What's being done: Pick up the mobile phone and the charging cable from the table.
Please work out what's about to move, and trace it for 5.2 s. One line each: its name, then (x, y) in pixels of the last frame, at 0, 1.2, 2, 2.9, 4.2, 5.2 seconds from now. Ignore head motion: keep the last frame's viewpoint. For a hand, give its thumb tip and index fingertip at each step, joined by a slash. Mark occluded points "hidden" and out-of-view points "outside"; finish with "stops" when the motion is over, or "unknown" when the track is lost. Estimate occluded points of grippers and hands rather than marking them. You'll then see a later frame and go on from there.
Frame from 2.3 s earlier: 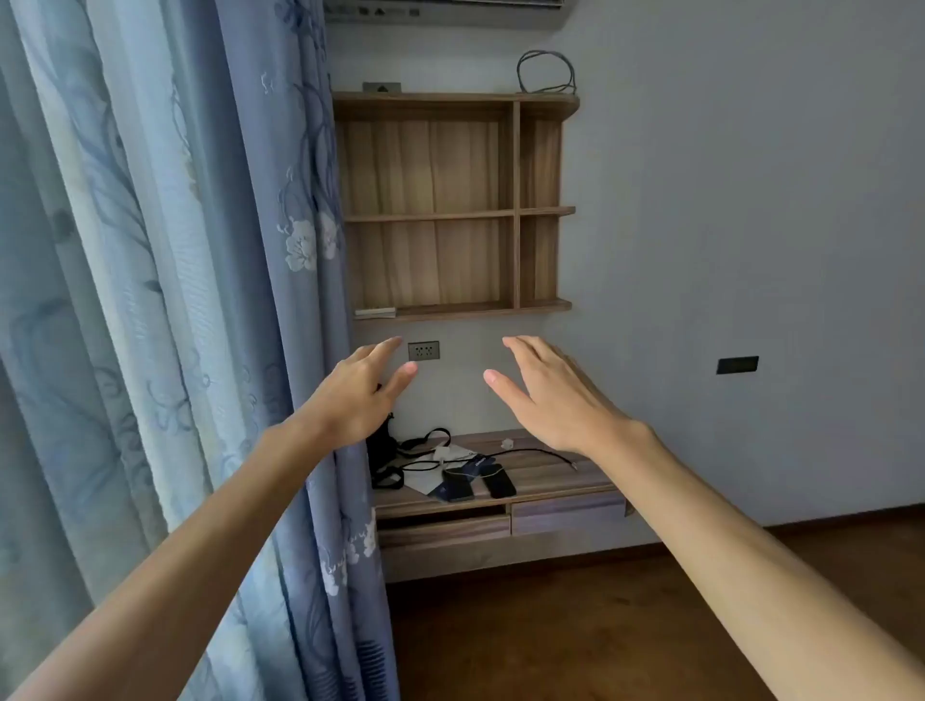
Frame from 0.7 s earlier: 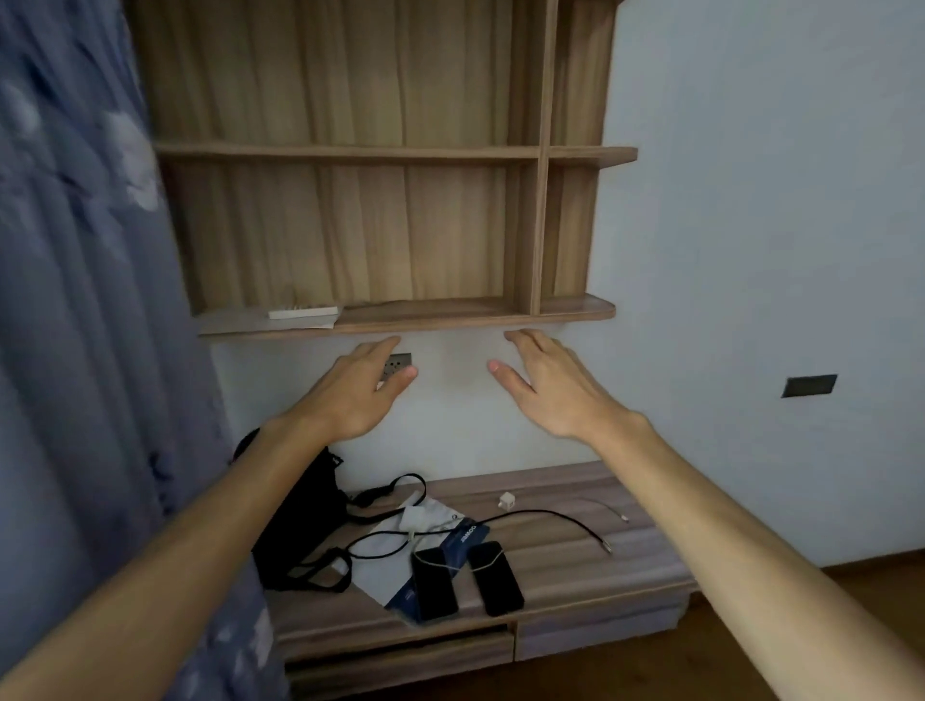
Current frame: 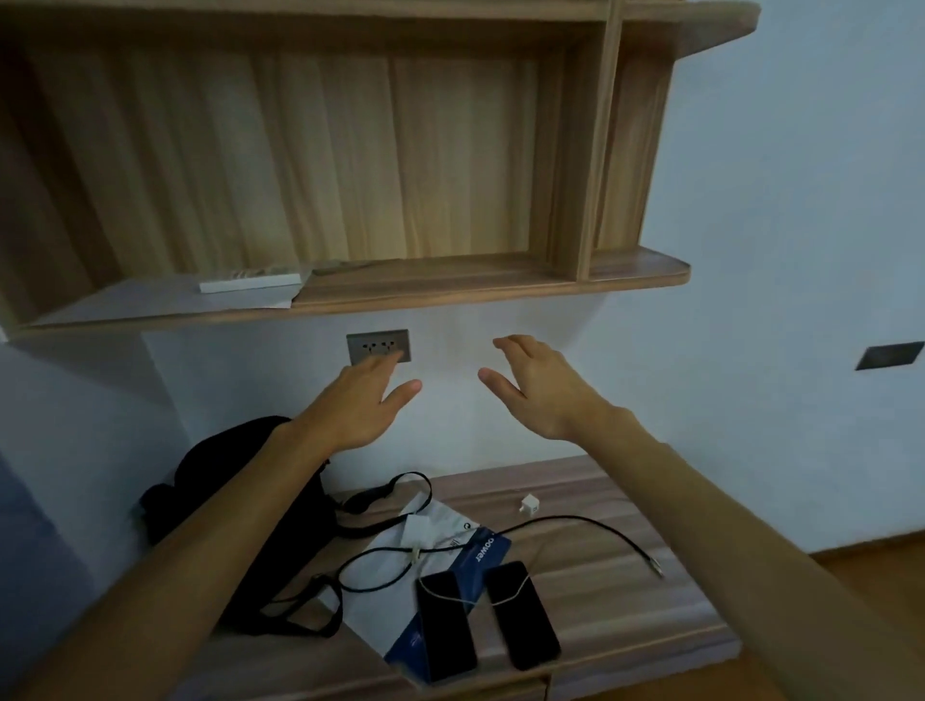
smartphone in gray case: (445, 624) (445, 624) (445, 624) (443, 626) (368, 629) (362, 559)
white charger with black cable: (419, 542) (419, 542) (419, 542) (419, 542) (419, 542) (402, 492)
thin white charging cable: (506, 597) (506, 597) (506, 597) (506, 597) (472, 536) (444, 608)
left hand: (414, 382)/(396, 353) (431, 452)/(422, 438) (443, 603)/(434, 591) (422, 617)/(423, 627) (376, 604)/(366, 615) (362, 536)/(367, 548)
right hand: (487, 371)/(502, 343) (465, 450)/(476, 437) (460, 612)/(463, 592) (452, 640)/(468, 614) (383, 548)/(392, 583) (391, 490)/(414, 477)

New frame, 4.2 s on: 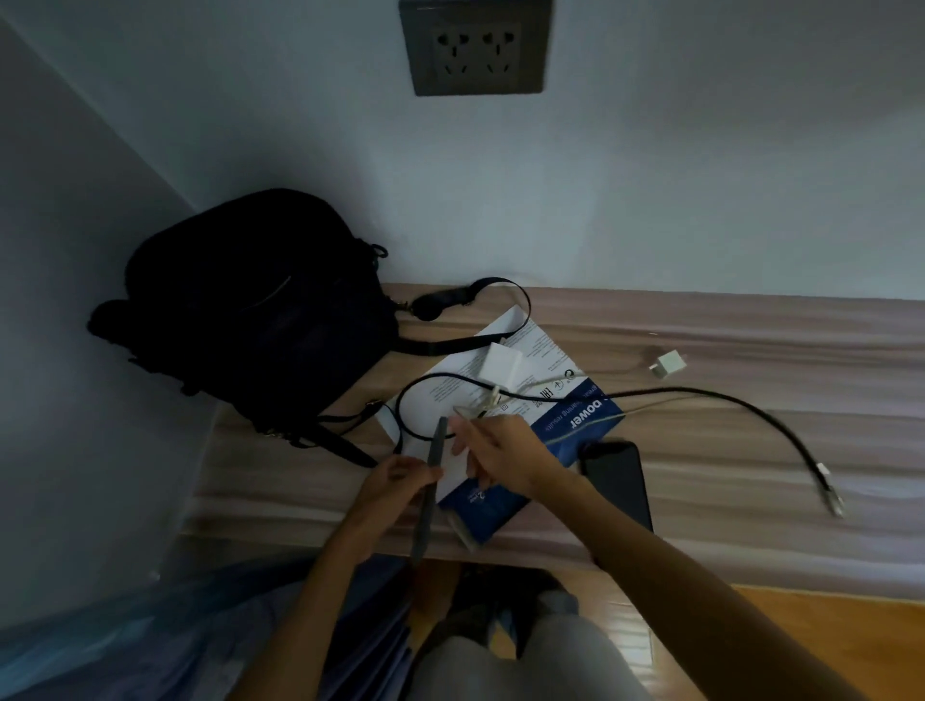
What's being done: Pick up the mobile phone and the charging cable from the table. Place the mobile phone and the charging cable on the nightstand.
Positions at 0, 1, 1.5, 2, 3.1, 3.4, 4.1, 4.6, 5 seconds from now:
smartphone in gray case: (429, 489) (424, 428) (397, 301) (513, 298) (538, 356) (498, 335) (762, 311) outside hidden
white charger with black cable: (502, 376) (491, 331) (544, 339) (513, 348) (531, 390) (560, 386) outside outside hidden
thin white charging cable: (585, 426) (527, 507) stops
left hand: (440, 470)/(429, 469) (425, 409)/(433, 409) (382, 270)/(426, 276) (520, 275)/(546, 239) (558, 293)/(700, 232) (509, 265)/(638, 188) (783, 266)/(758, 242) outside unknown
right hand: (454, 418)/(463, 456) (475, 334)/(512, 308) (542, 343)/(574, 312) (536, 332)/(503, 324) (513, 328)/(523, 314) (537, 296)/(532, 344) outside outside unknown

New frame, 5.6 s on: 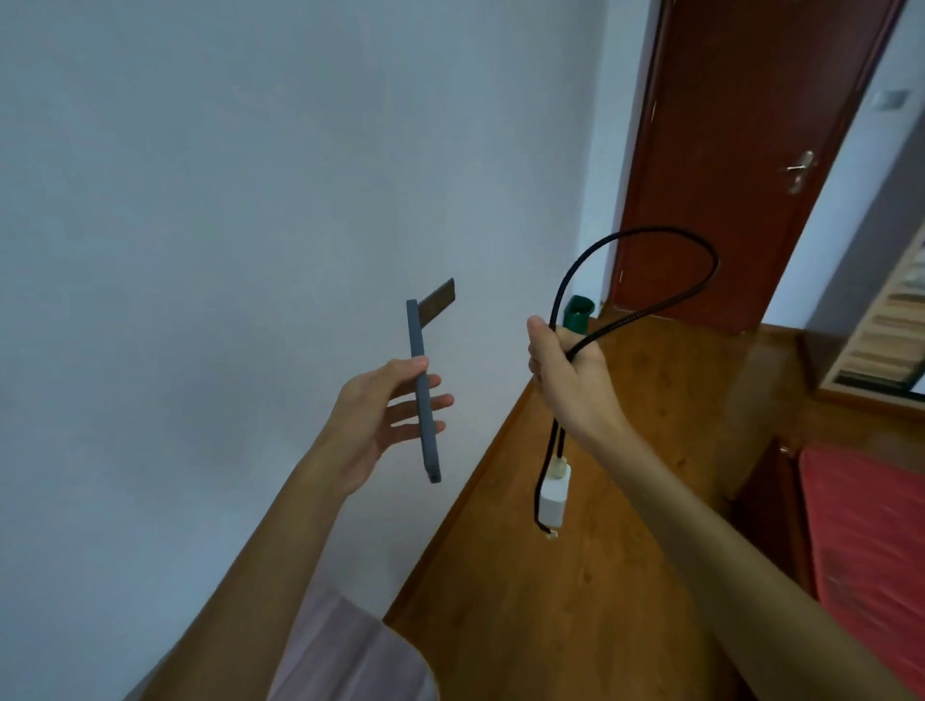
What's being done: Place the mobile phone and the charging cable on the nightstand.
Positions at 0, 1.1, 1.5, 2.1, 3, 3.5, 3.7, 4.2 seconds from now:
smartphone in gray case: (423, 390) (640, 215) (673, 194) (705, 176) (833, 152) (910, 139) outside outside
white charger with black cable: (558, 419) (735, 235) (756, 225) (771, 186) (891, 162) outside outside outside
left hand: (421, 361)/(433, 366) (643, 195)/(648, 201) (676, 177)/(679, 184) (710, 159)/(711, 171) (843, 134)/(837, 147) (919, 126)/(923, 135) outside outside
right hand: (532, 318)/(541, 367) (718, 178)/(724, 209) (741, 175)/(748, 201) (772, 155)/(778, 165) (891, 133)/(893, 145) outside outside outside

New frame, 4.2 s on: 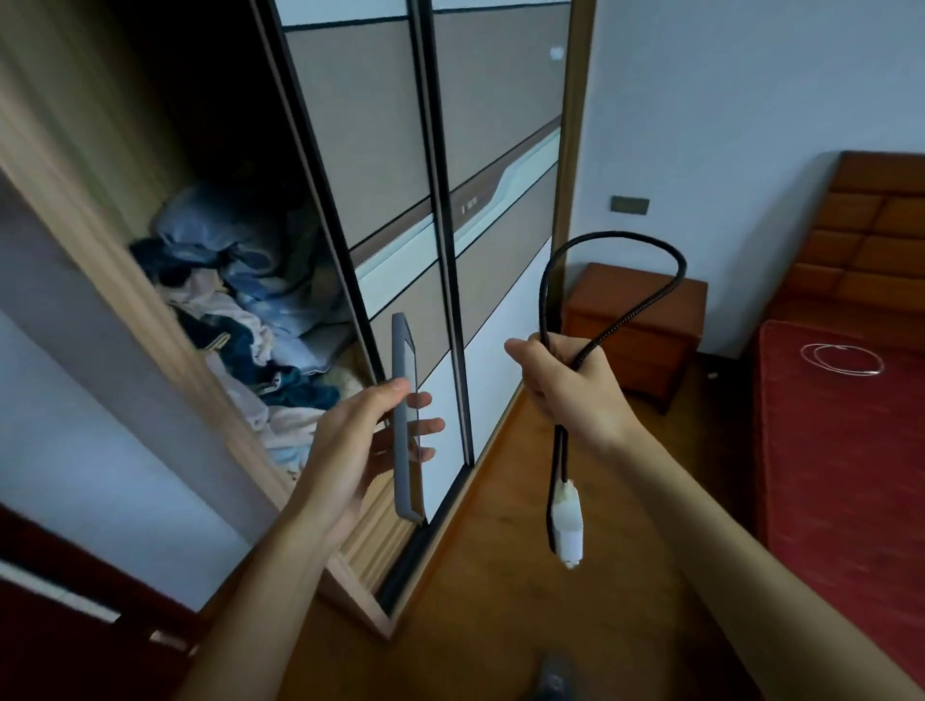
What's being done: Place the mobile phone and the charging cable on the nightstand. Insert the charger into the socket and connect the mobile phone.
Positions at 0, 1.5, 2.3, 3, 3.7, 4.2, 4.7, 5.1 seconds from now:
smartphone in gray case: (408, 418) (566, 180) (611, 172) (618, 194) (610, 260) (601, 289) (595, 298) (598, 290)
white charger with black cable: (561, 441) (623, 170) (666, 149) (650, 169) (633, 239) (618, 270) (620, 281) (620, 273)
left hand: (400, 387)/(413, 383) (569, 145)/(574, 156) (614, 141)/(627, 149) (614, 166)/(620, 174) (605, 240)/(612, 240) (597, 264)/(597, 273) (592, 278)/(589, 281) (597, 277)/(597, 275)
right hand: (509, 338)/(535, 384) (621, 139)/(622, 152) (656, 132)/(656, 148) (645, 160)/(638, 162) (629, 234)/(623, 238) (617, 264)/(610, 266) (609, 276)/(604, 280) (609, 267)/(613, 272)

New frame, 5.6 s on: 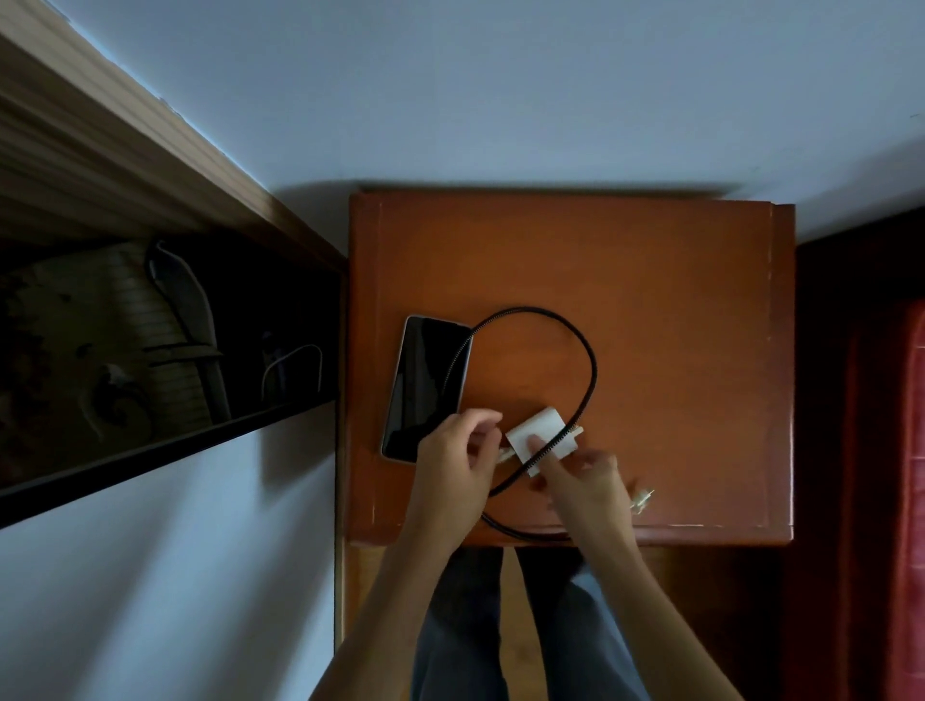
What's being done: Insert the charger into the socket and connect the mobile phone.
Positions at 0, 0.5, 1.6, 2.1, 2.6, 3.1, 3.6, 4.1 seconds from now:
white charger with black cable: (542, 439) (594, 381) (457, 49) (494, 57) (484, 65) (494, 24) (480, 71) (481, 29)
left hand: (494, 427)/(498, 411) (461, 346)/(471, 311) outside outside outside outside outside outside
right hand: (532, 435)/(566, 460) (566, 390)/(611, 386) (423, 48)/outside (477, 67)/outside (461, 43)/outside outside (469, 34)/outside outside

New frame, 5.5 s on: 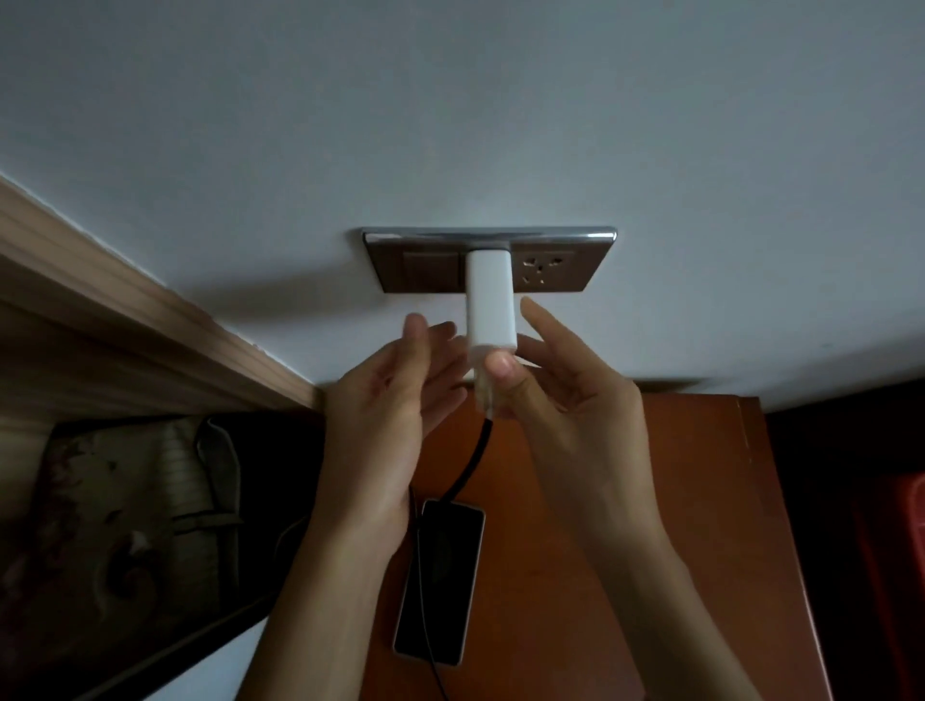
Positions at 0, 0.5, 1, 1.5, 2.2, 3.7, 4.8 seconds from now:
smartphone in gray case: (439, 581) (439, 581) (439, 581) (439, 581) (436, 565) (467, 572) (437, 552)
white charger with black cable: (490, 325) (484, 350) (484, 350) (374, 518) (337, 517) (371, 523) (377, 515)
left hand: (416, 322)/(452, 322) (371, 584)/(380, 543) (462, 645)/(453, 602) (498, 594)/(489, 560) (478, 597)/(399, 552) (501, 560)/(470, 585) (479, 561)/(400, 548)
right hand: (502, 357)/(523, 293) (577, 571)/(586, 554) (669, 684)/(730, 696) outside (561, 642)/(559, 646) (499, 673)/(499, 681) (497, 644)/(492, 625)

